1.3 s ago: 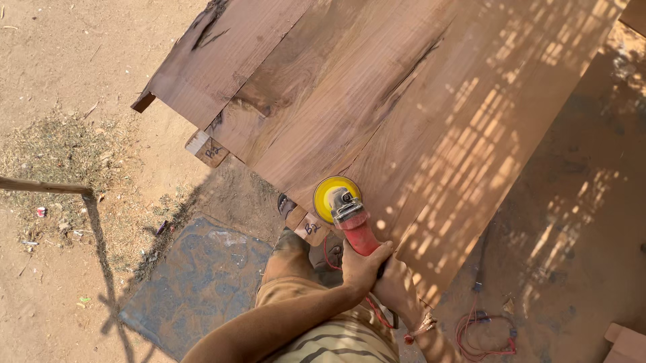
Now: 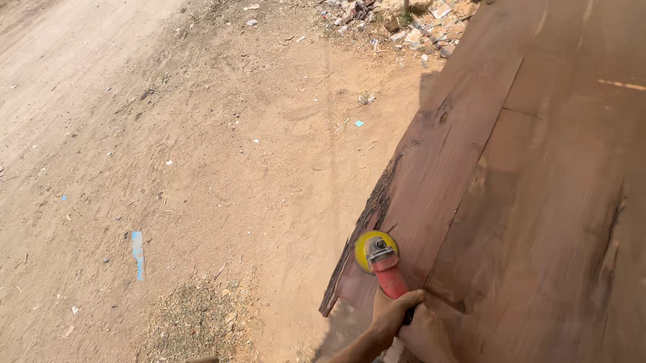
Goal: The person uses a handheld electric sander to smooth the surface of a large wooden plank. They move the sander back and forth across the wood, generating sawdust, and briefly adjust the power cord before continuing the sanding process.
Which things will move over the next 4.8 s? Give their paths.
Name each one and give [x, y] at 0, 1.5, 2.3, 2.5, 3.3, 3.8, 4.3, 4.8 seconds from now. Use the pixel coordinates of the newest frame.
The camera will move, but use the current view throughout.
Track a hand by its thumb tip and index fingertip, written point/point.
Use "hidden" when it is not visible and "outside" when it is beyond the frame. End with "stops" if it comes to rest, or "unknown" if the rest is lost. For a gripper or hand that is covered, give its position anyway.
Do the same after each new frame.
red electric sander with yellow disc: [386, 270] [436, 321] [443, 288] [458, 256] [529, 113] [556, 138] [527, 213] [510, 277]
left hand: [420, 292]/[411, 292] outside/[411, 335] [390, 306]/[408, 289] [411, 271]/[427, 262] [511, 125]/[501, 132] [525, 140]/[521, 152] [485, 212]/[490, 219] [452, 262]/[466, 270]
right hand: [398, 315]/[411, 307] [375, 340]/[394, 352] [368, 276]/[372, 296] [389, 246]/[401, 268] [466, 127]/[486, 143] [482, 137]/[494, 156] [461, 193]/[462, 217] [439, 234]/[433, 258]

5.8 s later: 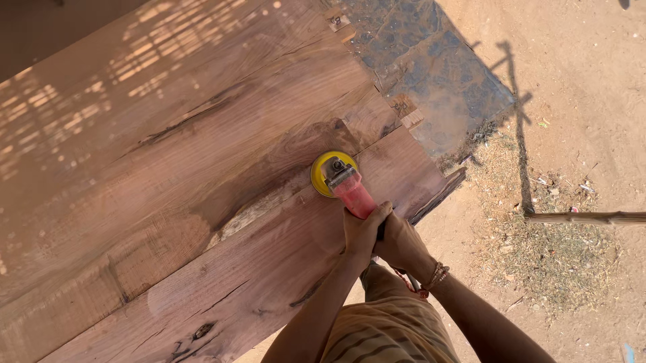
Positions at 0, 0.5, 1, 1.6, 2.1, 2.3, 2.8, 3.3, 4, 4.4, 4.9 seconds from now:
red electric sander with yellow disc: [347, 188] [426, 164] [373, 188] [438, 171] [429, 156] [447, 169] [371, 188] [319, 208] [258, 257] [209, 317] [335, 235]
left hand: [386, 204]/[374, 204] [453, 197]/[431, 191] [417, 200]/[395, 198] [472, 201]/[440, 195] [469, 178]/[444, 181] [482, 201]/[458, 199] [406, 219]/[376, 213] [355, 238]/[331, 230] [291, 284]/[279, 275] [238, 322]/[242, 314] [372, 260]/[350, 254]
right hand: [369, 239]/[382, 227] [417, 220]/[428, 224] [403, 239]/[413, 220] [438, 233]/[451, 229] [439, 210]/[450, 204] [444, 226]/[452, 224] [374, 249]/[392, 233] [333, 270]/[348, 247] [298, 309]/[302, 292] [265, 344]/[263, 316] [370, 284]/[377, 265]

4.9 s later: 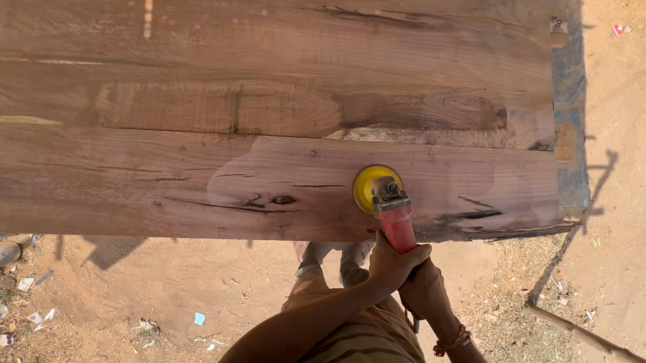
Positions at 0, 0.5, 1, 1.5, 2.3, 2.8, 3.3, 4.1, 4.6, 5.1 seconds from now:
red electric sander with yellow disc: [392, 212] [458, 213] [364, 185] [454, 197] [372, 205] [509, 232] [433, 221] [470, 223] [504, 219] [421, 179]
left hand: [427, 249]/[396, 235] [482, 261]/[442, 236] [403, 206]/[389, 207] [490, 234]/[457, 221] [413, 228]/[398, 225] [542, 276]/[502, 251] [482, 255]/[451, 241] [515, 268]/[481, 248] [531, 265]/[498, 242] [459, 218]/[422, 205]
right hand: [396, 270]/[409, 259] [433, 269]/[443, 264] [379, 241]/[389, 223] [444, 251]/[461, 246] [399, 261]/[406, 246] [488, 281]/[497, 282] [441, 281]/[452, 266] [459, 280]/[472, 272] [474, 265]/[480, 270] [417, 239]/[431, 229]

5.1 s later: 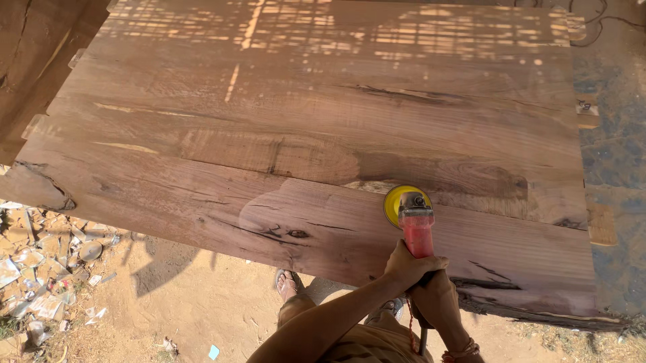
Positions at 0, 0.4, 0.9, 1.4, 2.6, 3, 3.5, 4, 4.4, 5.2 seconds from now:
red electric sander with yellow disc: [415, 222] [318, 198] [191, 177] [250, 173] [353, 198] [384, 208] [408, 224] [217, 187] [259, 197] [321, 222]
left hand: [445, 262]/[416, 248] [338, 232]/[323, 226] [207, 187]/[216, 193] [260, 194]/[262, 195] [369, 228]/[359, 226] [401, 240]/[386, 235] [418, 265]/[398, 249] [235, 198]/[236, 203] [268, 219]/[267, 221] [319, 261]/[313, 248]
right hand: [408, 281]/[424, 274] [318, 260]/[335, 247] [201, 224]/[219, 205] [247, 224]/[266, 218] [339, 253]/[362, 252] [365, 265]/[385, 267] [376, 276]/[395, 278] [227, 234]/[243, 221] [252, 251]/[271, 238] [293, 276]/[313, 276]

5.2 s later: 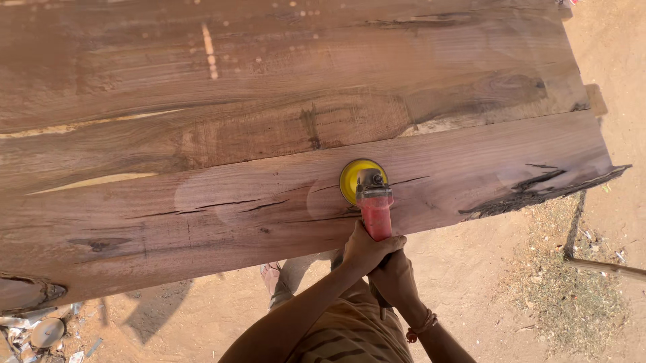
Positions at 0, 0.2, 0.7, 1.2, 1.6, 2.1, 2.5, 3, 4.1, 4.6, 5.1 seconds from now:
red electric sander with yellow disc: [373, 203] [338, 209] [255, 232] [405, 229] [322, 224] [106, 244] [31, 250] outside [206, 201] [259, 197] [239, 194]
left hand: [402, 241]/[371, 229] [367, 249]/[343, 237] [292, 254]/[277, 249] [423, 285]/[391, 254] [350, 264]/[328, 250] [144, 257]/[143, 258] [67, 251]/[77, 254] [28, 250]/[39, 254] [215, 237]/[214, 230] [275, 235]/[264, 226] [248, 238]/[242, 223]
right hand: [368, 262]/[382, 253] [336, 274]/[351, 261] [284, 288]/[296, 266] [383, 287]/[395, 282] [319, 290]/[336, 275] [147, 298]/[164, 271] [76, 292]/[95, 266] [49, 286]/[65, 267] [219, 264]/[237, 250] [264, 260]/[279, 250] [243, 260]/[259, 250]

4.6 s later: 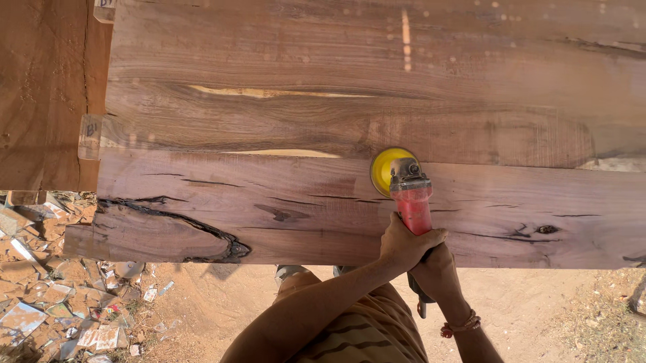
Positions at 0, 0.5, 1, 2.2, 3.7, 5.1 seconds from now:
red electric sander with yellow disc: [410, 194] [389, 186] [215, 190] [453, 225] [433, 216] [265, 187]
left hand: [445, 235]/[408, 222] [416, 233]/[380, 215] [253, 205]/[247, 205] [483, 281]/[441, 249] [459, 276]/[416, 245] [303, 211]/[291, 213]
right hand: [405, 254]/[415, 247] [380, 251]/[392, 243] [245, 243]/[258, 222] [434, 283]/[445, 277] [412, 282]/[423, 274] [288, 247]/[298, 227]

